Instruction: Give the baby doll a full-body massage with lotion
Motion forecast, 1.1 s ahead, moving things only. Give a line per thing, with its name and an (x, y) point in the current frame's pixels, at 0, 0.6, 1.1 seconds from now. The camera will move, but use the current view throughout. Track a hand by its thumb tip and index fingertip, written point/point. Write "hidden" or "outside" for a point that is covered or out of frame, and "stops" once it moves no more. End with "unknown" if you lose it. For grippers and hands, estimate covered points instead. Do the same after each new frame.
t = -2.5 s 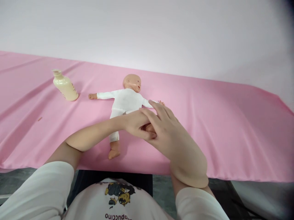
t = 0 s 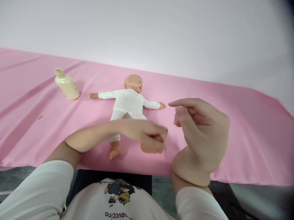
left hand: (162, 160)/(152, 151) (146, 169)/(145, 162) (135, 89)/(138, 90)
right hand: (176, 108)/(167, 107) (166, 100)/(159, 106) (132, 111)/(139, 104)

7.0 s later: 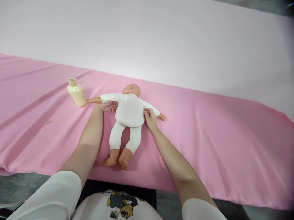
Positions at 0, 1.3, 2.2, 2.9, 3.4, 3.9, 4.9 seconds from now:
left hand: (115, 95)/(116, 105) (119, 81)/(126, 92) (70, 76)/(76, 78) (71, 76)/(76, 82) (74, 74)/(81, 80) unknown
right hand: (144, 111)/(144, 110) (138, 119)/(140, 106) (144, 118)/(144, 113) (144, 119)/(144, 113) (144, 113)/(143, 112) (131, 123)/(127, 118) (138, 113)/(134, 116)

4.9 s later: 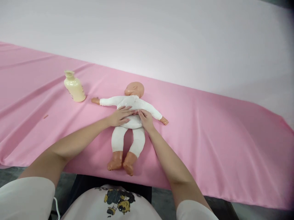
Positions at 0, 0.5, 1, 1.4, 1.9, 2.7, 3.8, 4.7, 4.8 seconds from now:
left hand: (130, 118)/(137, 112) (131, 121)/(137, 114) (131, 117)/(136, 114) (131, 116)/(136, 115) (130, 113)/(132, 104) (132, 123)/(135, 113) (128, 109)/(129, 109) (132, 122)/(132, 118) (131, 118)/(132, 116)
right hand: (138, 110)/(134, 113) (132, 110)/(132, 101) (132, 107)/(136, 99) (132, 107)/(139, 100) (131, 110)/(138, 101) (133, 121)/(132, 118) (145, 109)/(143, 109) (134, 121)/(134, 119) (135, 119)/(134, 115)

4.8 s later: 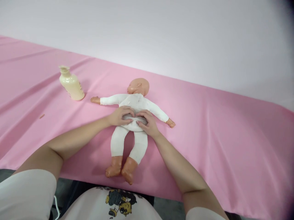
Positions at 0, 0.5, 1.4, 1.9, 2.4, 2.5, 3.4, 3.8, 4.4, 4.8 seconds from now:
left hand: (133, 120)/(134, 117) (131, 111)/(133, 105) (133, 102)/(132, 99) (132, 116)/(134, 115) (133, 120)/(134, 120) (131, 116)/(133, 115) (132, 108)/(132, 103) (131, 108)/(133, 103) (132, 121)/(133, 121) (132, 114)/(134, 113)
right hand: (136, 121)/(136, 117) (136, 115)/(136, 111) (138, 103)/(139, 101) (137, 117)/(136, 114) (134, 119)/(136, 119) (136, 115)/(137, 116) (140, 107)/(137, 105) (141, 108)/(137, 105) (133, 119)/(137, 121) (137, 112)/(134, 111)

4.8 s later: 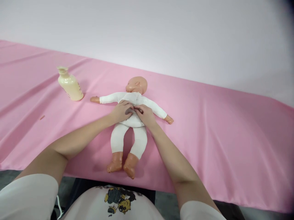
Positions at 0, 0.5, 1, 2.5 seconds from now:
left hand: (131, 112)/(132, 111) (132, 106)/(133, 104) (133, 100)/(131, 101) (121, 100)/(119, 106)
right hand: (136, 110)/(133, 109) (135, 106)/(135, 102) (136, 99)/(136, 104) (149, 108)/(149, 108)

